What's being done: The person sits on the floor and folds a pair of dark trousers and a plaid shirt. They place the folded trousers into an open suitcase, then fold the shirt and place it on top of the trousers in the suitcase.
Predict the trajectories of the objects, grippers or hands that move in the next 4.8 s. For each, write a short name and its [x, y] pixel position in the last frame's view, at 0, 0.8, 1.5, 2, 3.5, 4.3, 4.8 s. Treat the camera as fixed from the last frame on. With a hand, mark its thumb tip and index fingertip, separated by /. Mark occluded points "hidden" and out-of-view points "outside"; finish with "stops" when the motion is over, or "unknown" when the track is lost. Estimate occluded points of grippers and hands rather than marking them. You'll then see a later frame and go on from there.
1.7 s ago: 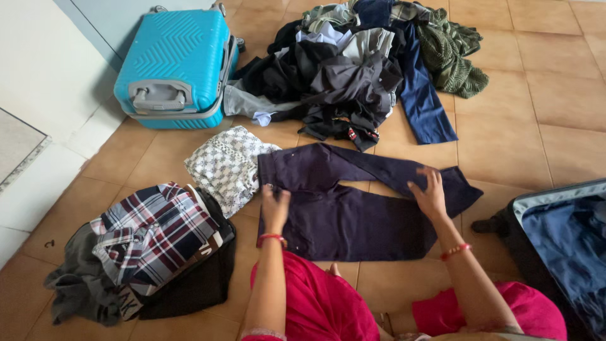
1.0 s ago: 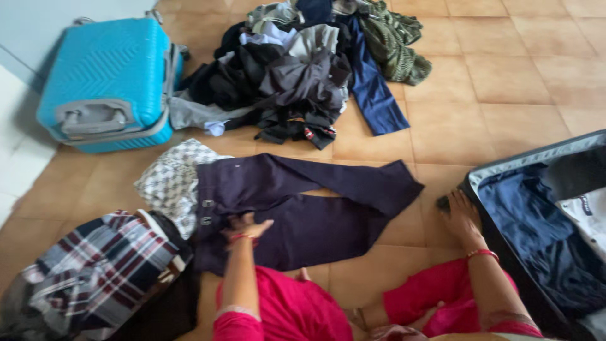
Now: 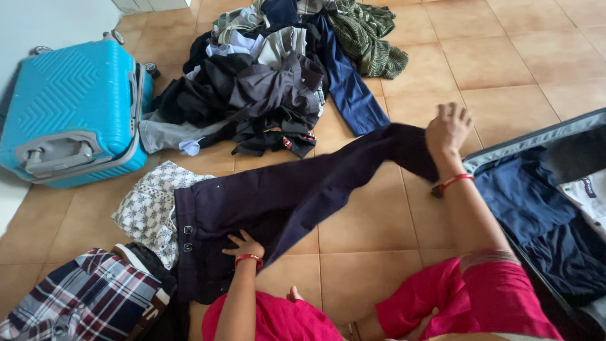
dark navy trousers: [289, 199] [289, 199] [289, 198] [287, 193] [306, 231] [292, 207] [296, 199]
large black suitcase with grey lining: [549, 208] [549, 208] [587, 202] [524, 201] stops
left hand: [264, 247]/[239, 226] [257, 257]/[232, 223] [266, 241]/[256, 222] [337, 205]/[328, 182] [277, 259]/[249, 229] [214, 215]/[197, 214] [179, 194]/[166, 193]
right hand: [438, 119]/[438, 110] [376, 169]/[382, 172] [475, 195]/[475, 187] [418, 177]/[416, 167] [435, 238]/[451, 209] [299, 182]/[303, 163] [324, 160]/[335, 145]

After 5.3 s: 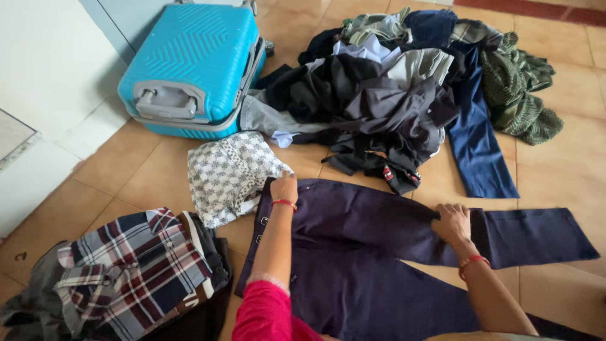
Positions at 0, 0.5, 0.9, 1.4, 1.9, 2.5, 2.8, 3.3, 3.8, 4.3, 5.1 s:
dark navy trousers: [388, 246] [406, 289] [403, 309] [421, 318] [388, 288] [382, 280] [390, 292] [385, 293] [384, 291] [384, 296] [396, 310]
left hand: [291, 183]/[291, 177] [256, 256]/[258, 250] [253, 293]/[256, 288] [324, 312]/[319, 272] [310, 284]/[298, 255] [399, 327]/[400, 322] [399, 326]/[399, 324] [386, 332]/[386, 331] [384, 340]/[384, 335] outside/[383, 303] [349, 266]/[370, 281]
right hand: [435, 221]/[435, 209] [477, 288]/[475, 279] [466, 333]/[452, 305] outside/[416, 339] [485, 321]/[485, 302] [542, 255]/[542, 255] outside outside outside outside outside/[592, 327]

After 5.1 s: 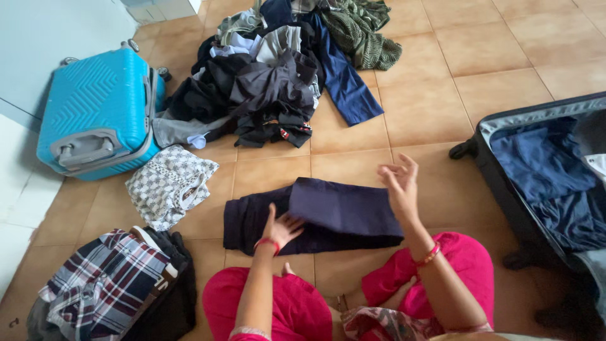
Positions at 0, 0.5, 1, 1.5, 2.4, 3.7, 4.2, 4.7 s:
dark navy trousers: [317, 218] [316, 219] [304, 221] [303, 222] [332, 214] [314, 216] [315, 216] [330, 237]
left hand: [270, 202]/[295, 208] [296, 213]/[287, 212] [260, 220]/[252, 227] [243, 228]/[232, 226] [272, 222]/[270, 209] [292, 219]/[281, 214] [288, 220]/[274, 216] [307, 233]/[294, 235]
right hand: [382, 171]/[397, 157] [394, 197]/[401, 191] [364, 216]/[367, 200] [361, 213]/[370, 204] [397, 205]/[405, 190] [327, 207]/[334, 193] [328, 214]/[339, 192] [354, 240]/[362, 239]

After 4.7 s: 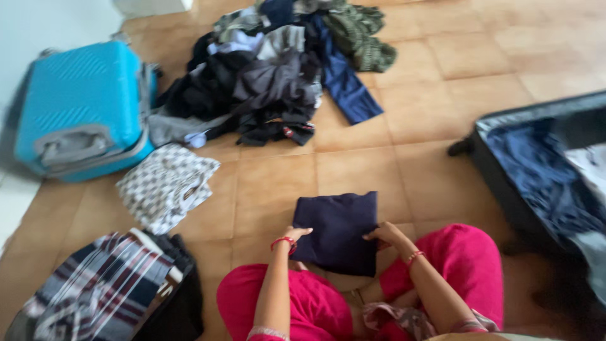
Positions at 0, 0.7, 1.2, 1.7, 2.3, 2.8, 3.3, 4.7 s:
dark navy trousers: [336, 232] [401, 211] [563, 212] [577, 195] [580, 199] [573, 192] [574, 185] hidden
navy, red and white plaid shirt: [90, 287] [90, 287] hidden hidden hidden hidden hidden [102, 291]
left hand: [313, 228]/[299, 232] [358, 215]/[357, 211] [501, 190]/[492, 187] [536, 176]/[521, 151] [528, 182]/[538, 159] [533, 224]/[554, 182] [536, 202]/[547, 181] [102, 290]/[68, 308]
right hand: [361, 234]/[367, 234] [431, 217]/[441, 206] [603, 231]/outside [600, 223]/outside [578, 235]/[586, 229] [540, 241]/[572, 206] [542, 236]/[578, 204] [327, 239]/[322, 223]

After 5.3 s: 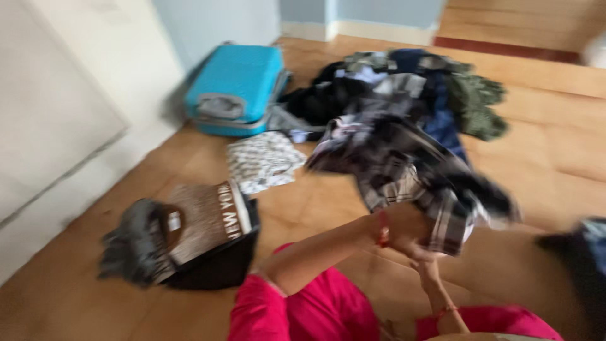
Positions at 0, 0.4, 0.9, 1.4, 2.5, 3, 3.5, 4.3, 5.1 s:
navy, red and white plaid shirt: [407, 175] [376, 196] [357, 248] [361, 248] [436, 217] [390, 216] [386, 219] [408, 239] [406, 215]
left hand: [311, 179]/[304, 173] [316, 184]/[312, 183] [316, 195]/[309, 191] [298, 196]/[290, 200] [354, 232]/[352, 218] [326, 224]/[323, 208] [339, 228]/[340, 227] [341, 248]/[337, 234] [335, 170]/[318, 161]
right hand: [417, 243]/[416, 237] [535, 276]/[508, 266] [411, 265]/[422, 249] [463, 226]/[452, 228] [487, 260]/[502, 242] [488, 250]/[495, 245] [477, 252]/[477, 247] [510, 282]/[525, 280] [490, 205]/[506, 182]

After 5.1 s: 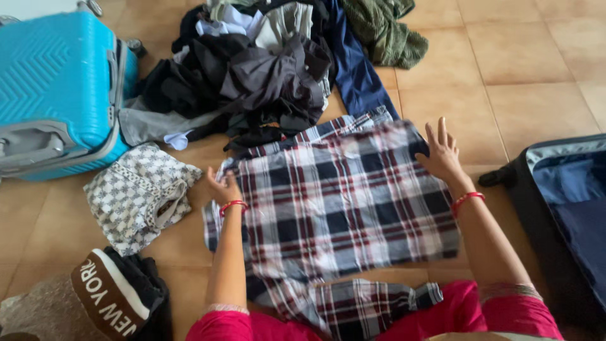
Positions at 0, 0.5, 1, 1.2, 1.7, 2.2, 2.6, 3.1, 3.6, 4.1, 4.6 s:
navy, red and white plaid shirt: [336, 204] [334, 211] [348, 220] [346, 224] [342, 222] [345, 220] [346, 219] [348, 226] [341, 230] [343, 213] [341, 212]
left hand: [240, 175]/[214, 172] [290, 242]/[267, 215] [265, 259]/[262, 246] [272, 275]/[275, 264] [266, 269]/[260, 275] [255, 255]/[247, 266] [254, 267]/[242, 272] [258, 260]/[251, 256] [262, 249]/[267, 260] [264, 274]/[251, 251] [251, 251]/[242, 249]
right hand: [418, 161]/[429, 130] [442, 234]/[445, 231] [398, 316]/[394, 288] [396, 322]/[390, 316] [439, 265]/[434, 259] [453, 240]/[455, 237] [462, 239]/[463, 232] [402, 317]/[393, 290] [387, 209]/[379, 200] [412, 289]/[418, 253] [429, 253]/[442, 244]

